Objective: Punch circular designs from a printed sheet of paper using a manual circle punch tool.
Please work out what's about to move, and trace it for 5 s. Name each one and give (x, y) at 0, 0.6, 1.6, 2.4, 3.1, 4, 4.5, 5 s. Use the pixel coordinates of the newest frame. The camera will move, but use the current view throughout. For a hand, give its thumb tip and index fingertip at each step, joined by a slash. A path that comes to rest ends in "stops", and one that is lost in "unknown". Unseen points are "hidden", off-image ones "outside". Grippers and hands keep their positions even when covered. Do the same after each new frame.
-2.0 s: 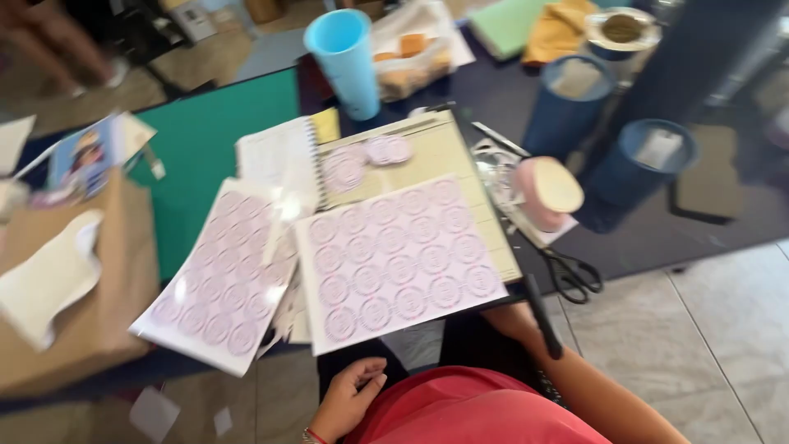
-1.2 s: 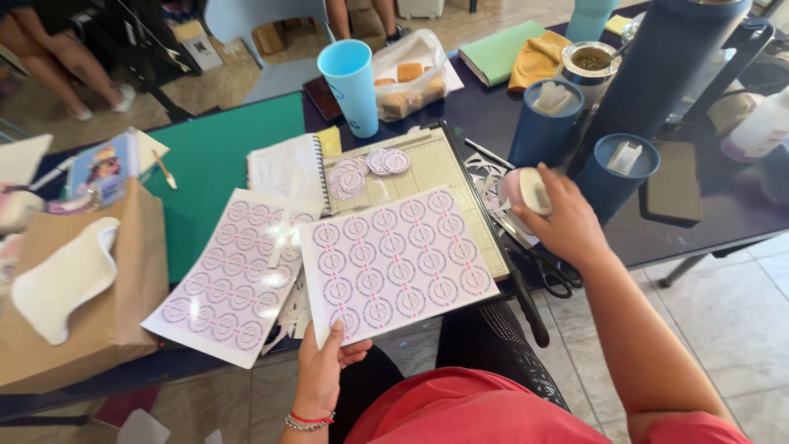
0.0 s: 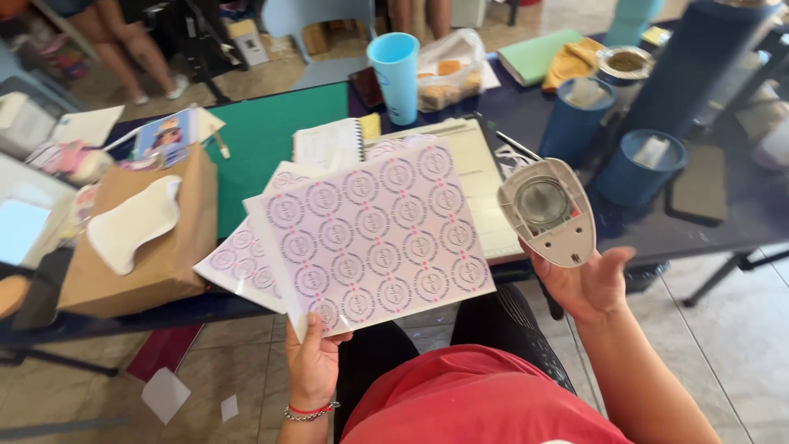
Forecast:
pink printed sheet with large circular designs: (374, 237) (350, 248) (369, 261) (365, 257) stops
pink and white circle punch: (547, 211) (548, 266) (500, 309) (497, 312) stops
left hand: (313, 315)/(308, 295) (292, 342)/(288, 318) (309, 357)/(301, 327) (308, 358)/(301, 332) (307, 357)/(301, 333) (307, 359)/(300, 338) (308, 358)/(300, 331) (308, 359)/(303, 331)
right hand: (631, 249)/(548, 192) (580, 253)/(536, 238) (539, 286)/(508, 264) (532, 286)/(504, 265) stops

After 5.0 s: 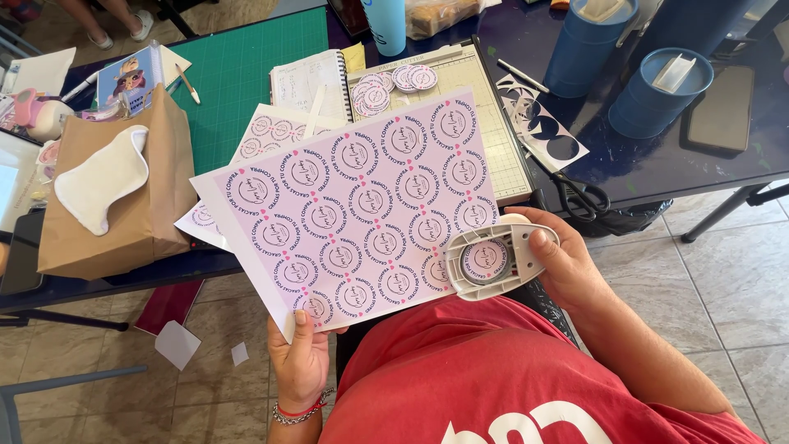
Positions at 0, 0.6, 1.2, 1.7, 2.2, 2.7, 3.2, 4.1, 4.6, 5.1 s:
pink printed sheet with large circular designs: (354, 206) (353, 207) (352, 209) (348, 182) (364, 164) (365, 114) (386, 47) (384, 126) (341, 26) (382, 55)
pink and white circle punch: (496, 259) (496, 260) (492, 260) (478, 228) (439, 215) (432, 176) (447, 123) (461, 102) (469, 122) (479, 155)
left hand: (304, 314)/(295, 287) (304, 314)/(292, 286) (300, 314)/(286, 285) (316, 289)/(309, 249) (475, 236)/(434, 191) (467, 202)/(425, 159) (470, 163)/(442, 113) (392, 118)/(393, 102) (358, 104)/(363, 94) (369, 126)/(376, 114)
right hand: (536, 234)/(506, 213) (535, 234)/(506, 214) (529, 238)/(506, 213) (508, 205)/(493, 191) (465, 186)/(454, 184) (461, 171)/(457, 171) (467, 126)/(473, 120) (474, 132)/(481, 68) (485, 137)/(488, 87) (506, 152)/(490, 147)

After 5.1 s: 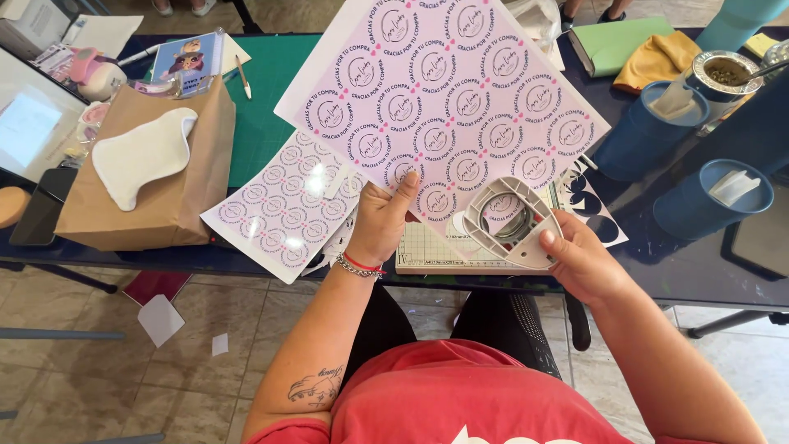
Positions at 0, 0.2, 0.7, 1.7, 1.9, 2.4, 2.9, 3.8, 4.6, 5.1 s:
left hand: (413, 173)/(421, 163) (410, 185)/(421, 177) (412, 184)/(422, 173) (403, 196)/(411, 189) (403, 195)/(411, 188) (403, 195)/(412, 188) (402, 196)/(410, 192) (402, 195)/(410, 191) (400, 198)/(408, 194) (408, 181)/(416, 167)
right hand: (539, 228)/(523, 216) (540, 226)/(523, 218) (533, 234)/(520, 218) stops

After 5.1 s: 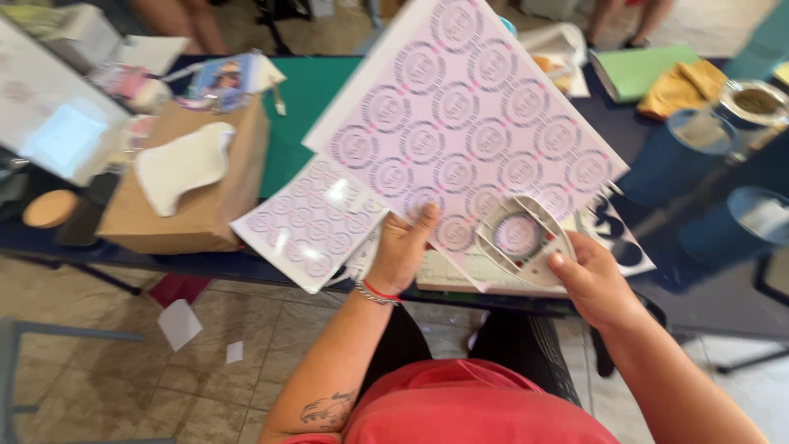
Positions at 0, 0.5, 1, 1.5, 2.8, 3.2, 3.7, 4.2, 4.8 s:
pink printed sheet with large circular designs: (462, 136) (491, 153) (471, 130) (495, 100) (425, 177) (418, 195) (392, 132) (398, 138) (409, 153)
pink and white circle punch: (525, 241) (519, 236) (506, 231) (522, 195) (520, 189) (522, 194) (535, 198) (607, 198) (656, 235)
left hand: (429, 197)/(438, 184) (497, 299)/(497, 226) (528, 273)/(512, 231) (537, 238)/(516, 200) (434, 177)/(421, 167) (427, 183)/(415, 177) (377, 155)/(370, 150) (364, 187)/(363, 190) (376, 193)/(376, 187)
right hand: (546, 255)/(540, 236) (547, 253)/(533, 241) (527, 249)/(521, 239) (535, 211)/(534, 212) (529, 218)/(555, 173) (531, 222)/(555, 170) (543, 225)/(574, 175) (643, 216)/(597, 194) (690, 256)/(642, 222)

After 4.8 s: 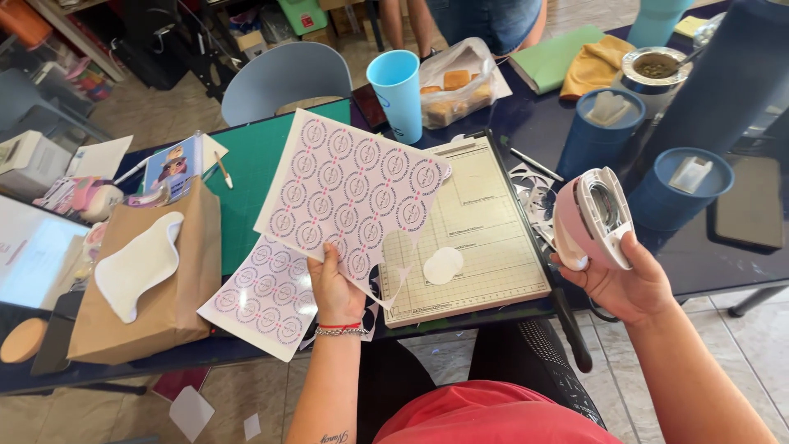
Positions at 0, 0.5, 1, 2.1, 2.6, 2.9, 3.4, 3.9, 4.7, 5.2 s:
pink printed sheet with large circular designs: (350, 197) (352, 191) (347, 199) (387, 258) stops
pink and white circle punch: (593, 221) (589, 254) (522, 333) (502, 342) (499, 343) stops
left hand: (329, 245)/(327, 239) (322, 247)/(316, 234) (311, 267)/(303, 251) (333, 313)/(328, 291) (331, 314)/(326, 291) (332, 315)/(326, 292) (330, 314)/(326, 294) (329, 315)/(325, 296) (329, 314)/(325, 297) (316, 322)/(322, 298)
right hand: (626, 236)/(580, 209) (612, 284)/(566, 240) (542, 365)/(524, 314) (513, 384)/(513, 341) (507, 382)/(509, 338) (505, 383)/(508, 340) (506, 386)/(506, 340) stops

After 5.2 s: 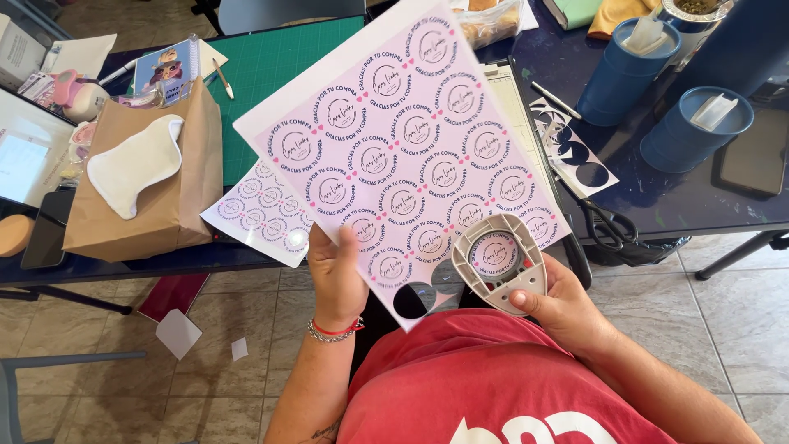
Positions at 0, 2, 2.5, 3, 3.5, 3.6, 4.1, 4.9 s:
pink printed sheet with large circular designs: (404, 165) hidden hidden (376, 102) (414, 78) (412, 74) (343, 59) (312, 101)
pink and white circle punch: (498, 263) (494, 171) (497, 166) (492, 174) (507, 156) (507, 153) (507, 143) (497, 162)
right hand: (503, 295)/(503, 263) (510, 206)/(516, 165) (510, 196)/(518, 155) (516, 200)/(524, 164) (507, 182)/(522, 154) (509, 177)/(521, 148) (509, 179)/(537, 121) (524, 163)/(530, 132)

